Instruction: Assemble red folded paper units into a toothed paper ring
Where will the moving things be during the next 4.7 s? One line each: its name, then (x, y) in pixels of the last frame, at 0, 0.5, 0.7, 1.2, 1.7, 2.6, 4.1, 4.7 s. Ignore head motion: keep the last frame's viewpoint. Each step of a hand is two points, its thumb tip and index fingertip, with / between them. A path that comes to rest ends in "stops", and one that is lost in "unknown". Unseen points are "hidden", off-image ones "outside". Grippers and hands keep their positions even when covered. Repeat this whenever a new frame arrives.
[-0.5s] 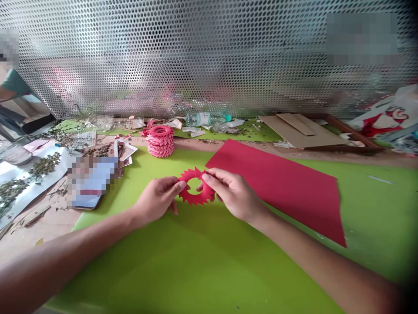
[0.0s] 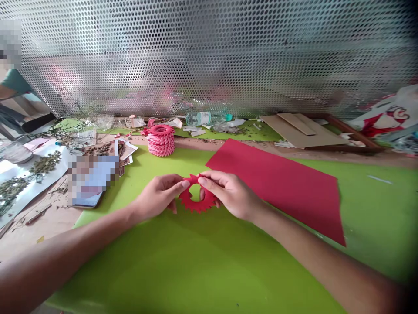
red toothed paper ring: (197, 193) (198, 188) (195, 192) (193, 188) (188, 184) (201, 174) (162, 128) (162, 128)
red paper sheet: (281, 183) (281, 183) (281, 183) (281, 183) (281, 183) (281, 183) (281, 183) (254, 203)
left hand: (191, 183)/(184, 195) (193, 183)/(184, 194) (190, 179)/(188, 187) (189, 176)/(183, 186) (184, 168)/(182, 178) (166, 159)/(170, 163) (187, 204)/(195, 204) (186, 204)/(193, 205)
right hand: (199, 178)/(196, 186) (201, 176)/(199, 183) (198, 179)/(196, 183) (198, 179)/(201, 189) (197, 181)/(198, 190) (208, 170)/(209, 174) (196, 157)/(206, 140) (233, 243)/(216, 218)

